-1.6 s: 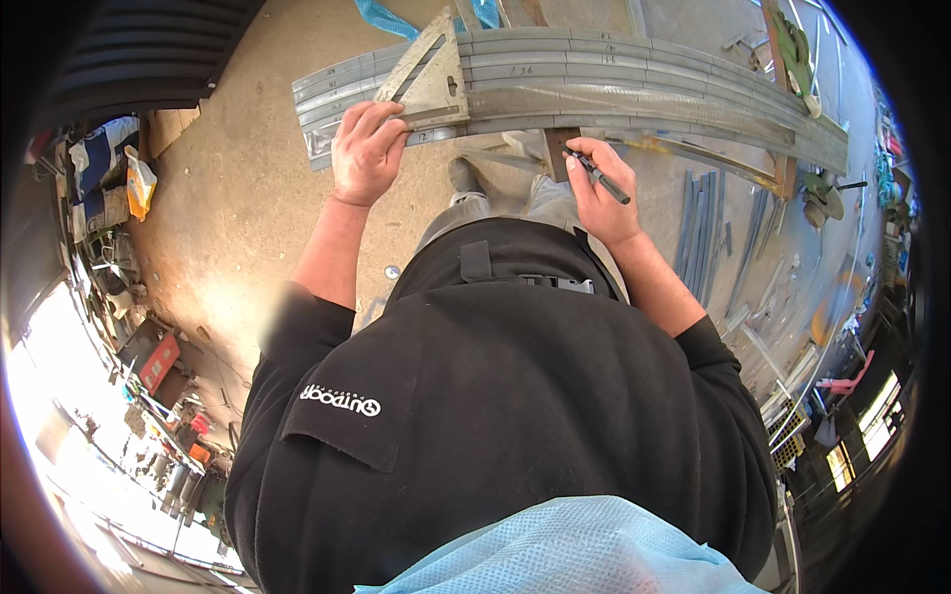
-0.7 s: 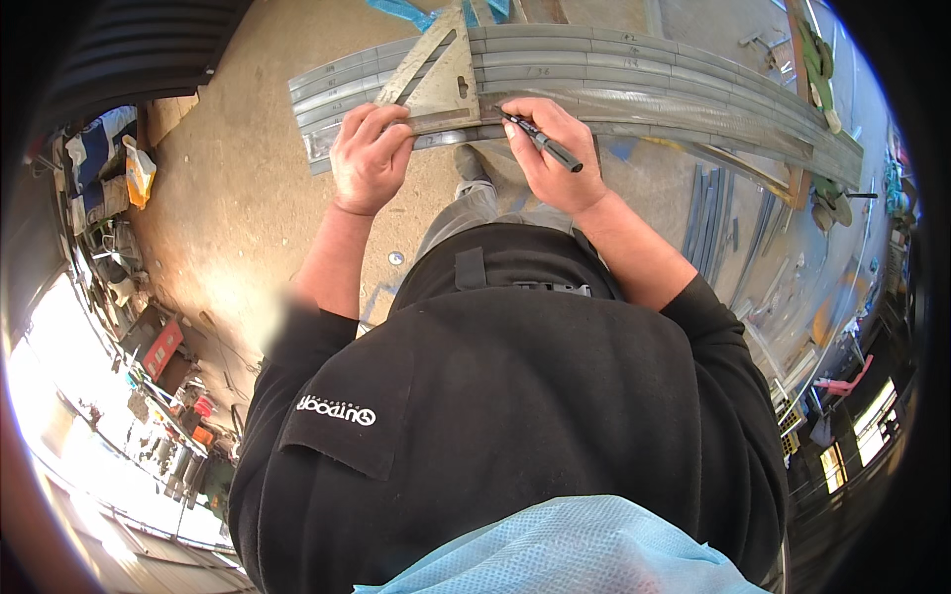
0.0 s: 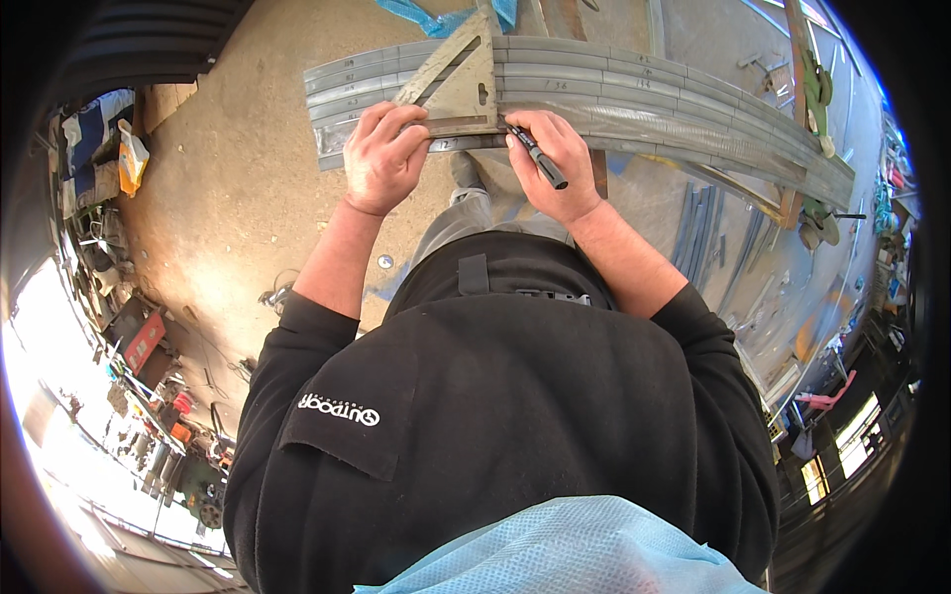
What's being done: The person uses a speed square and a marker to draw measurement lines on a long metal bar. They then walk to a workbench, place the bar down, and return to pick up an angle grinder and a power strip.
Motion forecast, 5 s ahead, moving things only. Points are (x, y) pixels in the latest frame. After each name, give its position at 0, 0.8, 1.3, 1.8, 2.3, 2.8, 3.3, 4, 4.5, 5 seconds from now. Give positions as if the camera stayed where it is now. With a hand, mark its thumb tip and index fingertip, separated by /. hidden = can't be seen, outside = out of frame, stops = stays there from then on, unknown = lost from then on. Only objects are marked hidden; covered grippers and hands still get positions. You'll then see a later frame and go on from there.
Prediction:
metal speed square: (462, 88) (464, 87) (463, 84) (459, 84) (460, 82) (373, 93) stops
black marker: (538, 156) (534, 159) (593, 180) (624, 181) (632, 192) (569, 184) (543, 182) (543, 180) stops
left hand: (423, 139)/(424, 136) (427, 138)/(425, 136) (428, 134)/(425, 132) (425, 134)/(423, 129) (424, 136)/(426, 131) (348, 152)/(347, 149) stops
right hand: (515, 140)/(514, 124) (511, 142)/(509, 126) (564, 163)/(564, 151) (594, 165)/(593, 152) (601, 172)/(602, 159) (539, 166)/(541, 153) (512, 167)/(514, 154) (511, 165)/(513, 152) stops

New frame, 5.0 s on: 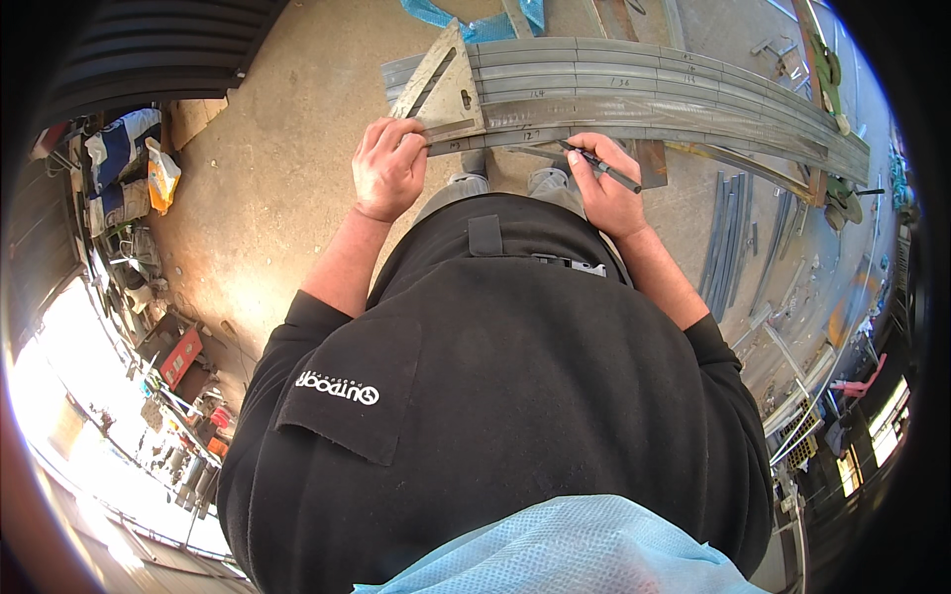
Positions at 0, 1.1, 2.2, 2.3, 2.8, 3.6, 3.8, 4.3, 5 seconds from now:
metal speed square: (447, 92) (451, 91) (451, 91) (451, 91) (452, 90) (451, 91) (439, 95) (416, 63) (668, 157)
black marker: (603, 166) (574, 152) (531, 143) (529, 144) (523, 146) (541, 149) (592, 152) (651, 182) (727, 209)
left hand: (422, 146)/(423, 143) (422, 145)/(423, 143) (424, 146)/(422, 148) (424, 146)/(422, 147) (424, 146)/(422, 148) (424, 145)/(424, 144) (405, 149)/(405, 146) (401, 134)/(397, 130) (454, 161)/(449, 126)
right hand: (573, 154)/(573, 142) (544, 141)/(543, 126) (509, 137)/(503, 118) (509, 137)/(503, 118) (505, 138)/(500, 120) (516, 139)/(514, 123) (565, 140)/(562, 127) (624, 159)/(618, 138) (689, 180)/(685, 156)

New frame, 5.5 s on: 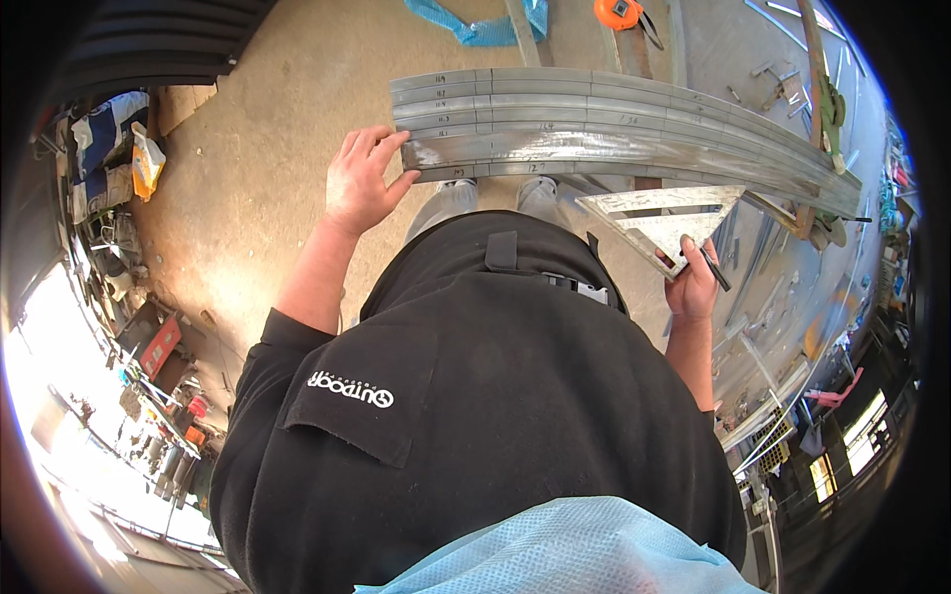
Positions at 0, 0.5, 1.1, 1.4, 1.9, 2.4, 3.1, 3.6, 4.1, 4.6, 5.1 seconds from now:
metal speed square: (666, 220) (671, 209) (651, 184) (532, 148) (460, 130) (450, 119) stops
black marker: (713, 267) (721, 257) (705, 233) (608, 171) (629, 172) (652, 219) stops
left hand: (410, 172)/(404, 133) (408, 173)/(405, 145) (425, 174)/(414, 131) (499, 213)/(495, 116) (459, 180)/(431, 97) (449, 172)/(425, 88) (454, 167)/(426, 84) unknown
right hand: (688, 240)/(686, 218) (694, 229)/(691, 206) (670, 205)/(661, 180) (553, 160)/(533, 138) (594, 149)/(579, 133) (625, 190)/(611, 176) stops

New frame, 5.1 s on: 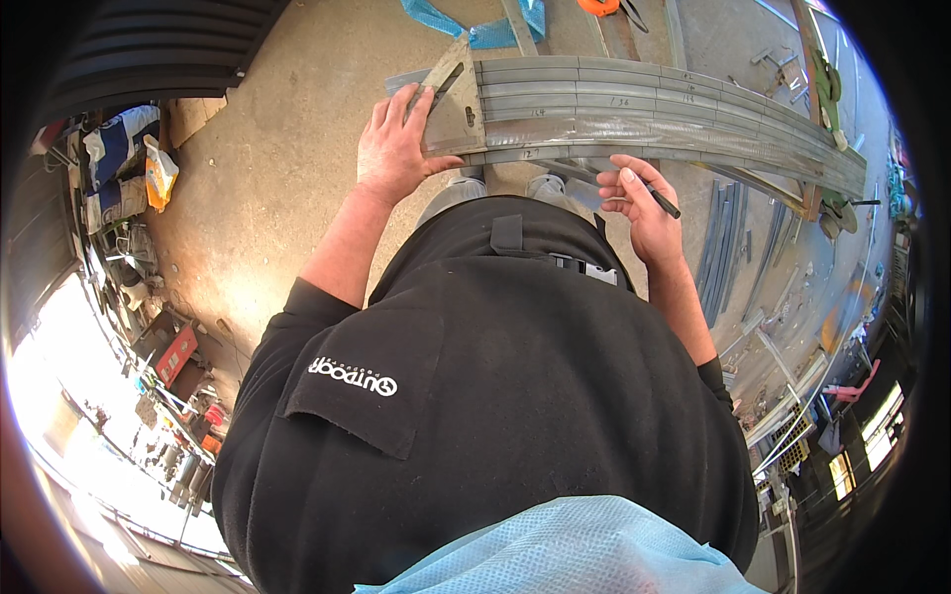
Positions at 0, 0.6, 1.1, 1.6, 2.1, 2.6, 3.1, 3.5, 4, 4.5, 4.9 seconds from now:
metal speed square: (452, 110) (451, 109) (452, 110) (450, 110) (444, 108) (516, 110) (521, 101) stops
black marker: (655, 195) (655, 193) (654, 194) (657, 200) (671, 208) (683, 217) (690, 215) (688, 211) hidden hidden hidden
left hand: (458, 160)/(429, 88) (457, 160)/(430, 90) (456, 160)/(430, 91) (451, 159)/(428, 95) (448, 158)/(424, 94) (516, 159)/(498, 94) (521, 150)/(501, 85) unknown

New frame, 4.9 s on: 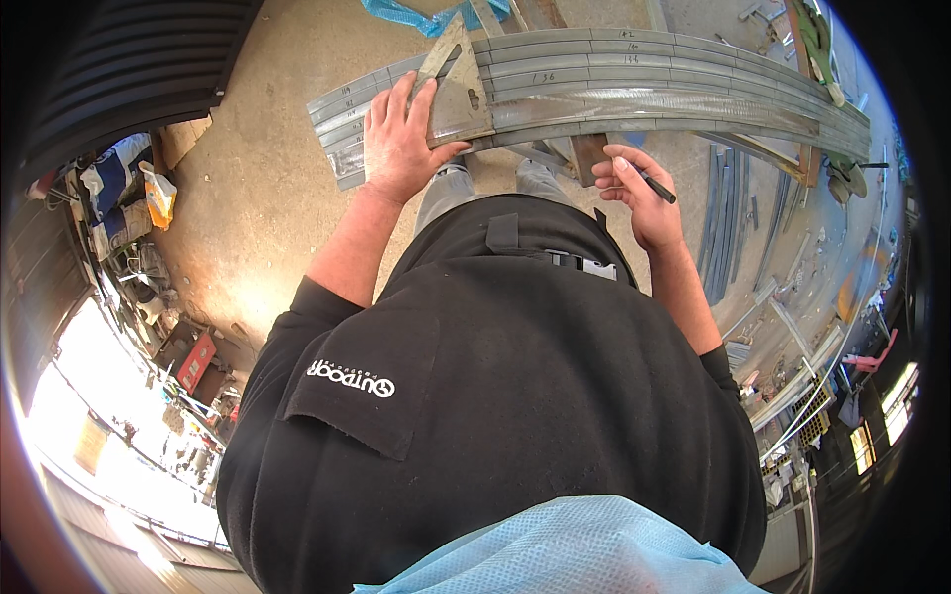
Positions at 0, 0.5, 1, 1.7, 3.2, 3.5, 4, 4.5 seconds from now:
metal speed square: (455, 92) (455, 93) (469, 98) (663, 155) (812, 112) (820, 119) (837, 129) (837, 129)
black marker: hidden hidden (664, 183) (687, 190) (828, 144) (834, 148) (790, 111) (812, 139)
left hand: (465, 144)/(432, 81) (461, 142)/(431, 81) (467, 156)/(444, 85) (613, 190)/(663, 128) (584, 170)/(584, 139) (653, 158)/(651, 124) (772, 147)/(753, 148) (767, 148)/(762, 136)

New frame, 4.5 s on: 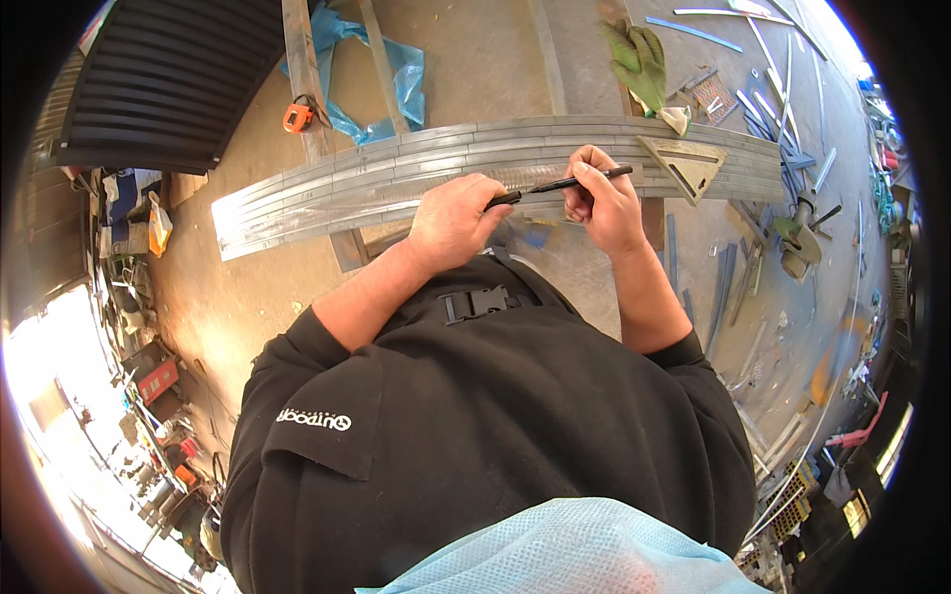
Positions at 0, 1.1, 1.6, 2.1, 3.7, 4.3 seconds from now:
black marker: (576, 181) (545, 211) (619, 174) (616, 188) hidden (237, 262)
long shiny metal bar: (483, 195) (483, 195) (488, 194) (488, 192) (252, 394) (318, 447)
left hand: (506, 211)/(499, 200) (508, 238)/(503, 211) (379, 227)/(372, 191) (381, 222)/(373, 191) (232, 463)/(221, 444) (298, 493)/(295, 478)
right hand: (577, 162)/(571, 177) (553, 186)/(547, 212) (618, 199)/(621, 159) (620, 203)/(626, 182) (271, 313)/(248, 308) (248, 276)/(240, 261)

